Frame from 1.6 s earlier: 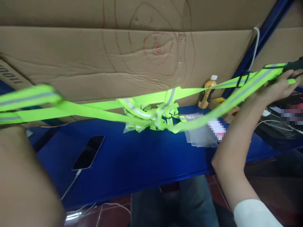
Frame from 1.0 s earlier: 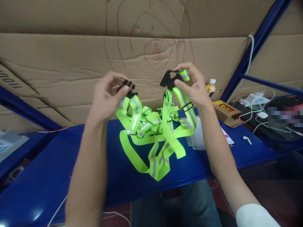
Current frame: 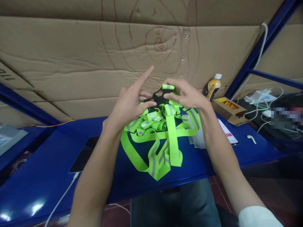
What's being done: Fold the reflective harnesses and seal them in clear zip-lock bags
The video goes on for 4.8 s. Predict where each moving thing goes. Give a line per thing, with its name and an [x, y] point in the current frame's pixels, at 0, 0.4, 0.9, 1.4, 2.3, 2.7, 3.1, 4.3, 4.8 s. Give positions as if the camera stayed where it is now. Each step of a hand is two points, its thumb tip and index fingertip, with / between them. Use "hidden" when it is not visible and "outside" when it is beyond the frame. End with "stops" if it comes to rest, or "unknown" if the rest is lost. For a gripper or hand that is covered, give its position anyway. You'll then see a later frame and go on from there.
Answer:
neon green reflective harness: [160, 132] [159, 129] [155, 128] [157, 129] [156, 122] [152, 122] [155, 116] [153, 112] [154, 101]
left hand: [159, 104]/[153, 69] [142, 80]/[150, 93] [146, 94]/[143, 87] [147, 84]/[153, 105] [148, 93]/[155, 93] [155, 105]/[148, 99] [153, 98]/[152, 94] [152, 88]/[152, 97] [158, 109]/[154, 92]
right hand: [161, 98]/[160, 94] [161, 89]/[157, 86] [157, 109]/[146, 87] [160, 93]/[156, 90] [156, 105]/[160, 102] [155, 111]/[145, 95] [156, 101]/[155, 95] [155, 97]/[148, 88] [156, 105]/[157, 102]

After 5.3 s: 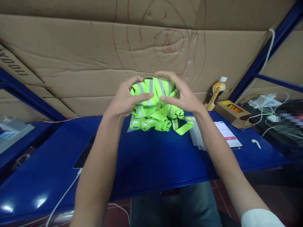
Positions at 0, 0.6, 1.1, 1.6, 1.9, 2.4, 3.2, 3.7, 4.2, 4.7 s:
neon green reflective harness: [153, 92] [154, 101] [159, 96] [160, 96] [158, 96] [168, 110] [167, 132] [169, 132] [164, 130] [167, 134]
left hand: [156, 96]/[147, 85] [153, 87]/[157, 103] [165, 109]/[161, 91] [166, 104]/[160, 98] [167, 103]/[157, 99] [175, 105]/[171, 101] [166, 134]/[166, 131] [173, 135]/[170, 125] [166, 126]/[163, 123] [170, 134]/[169, 127]
right hand: [158, 100]/[153, 79] [161, 98]/[159, 96] [160, 104]/[158, 91] [160, 107]/[159, 94] [159, 91]/[161, 99] [171, 103]/[174, 114] [169, 120]/[171, 127] [176, 118]/[172, 117] [166, 140]/[160, 124] [172, 130]/[173, 112]

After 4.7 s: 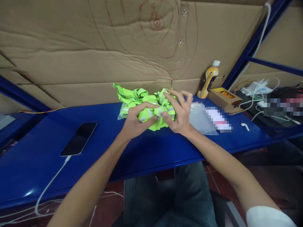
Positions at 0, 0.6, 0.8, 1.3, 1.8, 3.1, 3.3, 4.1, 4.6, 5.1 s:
neon green reflective harness: [156, 117] [157, 116] [158, 120] [156, 119] [160, 122] [208, 78] [202, 80] [176, 104] [177, 107] [171, 116]
clear zip-lock bag: [201, 118] [201, 118] [201, 118] [201, 118] [201, 118] [199, 117] [190, 117] [162, 127] [154, 115] [151, 115]
left hand: [159, 116]/[158, 110] [156, 113]/[154, 109] [156, 120]/[159, 113] [160, 111]/[153, 116] [153, 112]/[155, 108] [195, 120]/[186, 121] [177, 114]/[178, 115] [170, 140]/[166, 117] [163, 128]/[152, 98] [160, 124]/[155, 99]
right hand: [161, 113]/[162, 95] [160, 101]/[159, 110] [158, 107]/[153, 116] [152, 116]/[157, 117] [151, 129]/[148, 116] [215, 73]/[214, 75] [205, 75]/[206, 74] [178, 98]/[179, 92] [180, 105]/[176, 99] [166, 117]/[165, 109]

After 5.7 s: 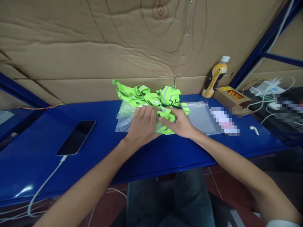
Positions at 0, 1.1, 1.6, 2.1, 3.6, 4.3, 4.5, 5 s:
neon green reflective harness: [164, 121] [162, 124] [162, 126] [162, 120] [157, 114] [156, 119] [155, 125] [150, 118]
clear zip-lock bag: [140, 122] [141, 121] [140, 123] [139, 117] [148, 118] [152, 121] [153, 125] [148, 119]
left hand: [164, 124]/[160, 111] [161, 127]/[167, 111] [165, 128]/[163, 118] [150, 124]/[163, 104] [158, 124]/[155, 111] [160, 128]/[156, 116] [161, 132]/[159, 122] [157, 123]/[157, 110]
right hand: [158, 121]/[160, 118] [160, 120]/[157, 120] [161, 121]/[158, 123] [164, 112]/[158, 112] [166, 112]/[169, 117] [164, 115]/[159, 113] [160, 124]/[156, 125] [159, 122]/[152, 116]

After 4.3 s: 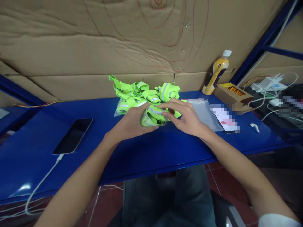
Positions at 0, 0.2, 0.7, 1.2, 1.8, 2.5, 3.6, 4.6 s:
neon green reflective harness: [154, 117] [153, 122] [148, 115] [145, 116] [143, 124] [152, 129] [154, 124] [156, 119]
clear zip-lock bag: [149, 118] [151, 123] [146, 116] [144, 117] [142, 124] [151, 126] [154, 122] [156, 113]
left hand: [158, 126]/[155, 113] [160, 130]/[158, 120] [155, 121]/[155, 107] [154, 119]/[156, 112] [147, 106]/[154, 101] [158, 107]/[161, 107] [165, 113]/[160, 104] [166, 116]/[157, 107]
right hand: [163, 112]/[157, 110] [158, 121]/[154, 123] [157, 119]/[150, 113] [156, 123]/[146, 113] [154, 122]/[151, 109] [161, 109]/[167, 116] [159, 109]/[170, 109] [159, 109]/[168, 104]

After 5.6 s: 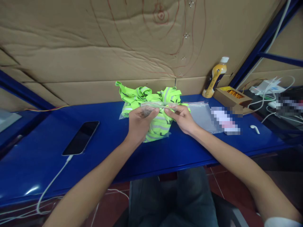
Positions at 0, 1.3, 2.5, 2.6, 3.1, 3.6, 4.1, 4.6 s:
left hand: [161, 110]/[158, 109] [144, 99]/[145, 104] [158, 106]/[155, 107] [161, 109]/[159, 108] [164, 113]/[164, 113] [164, 114]/[165, 113] [154, 106]/[154, 107] [149, 103]/[151, 104]
right hand: [162, 112]/[163, 112] [172, 104]/[173, 108] [166, 109]/[167, 110] [165, 110]/[167, 111] [164, 113]/[166, 113] [163, 114]/[164, 114] [166, 109]/[168, 109] [168, 107]/[170, 109]

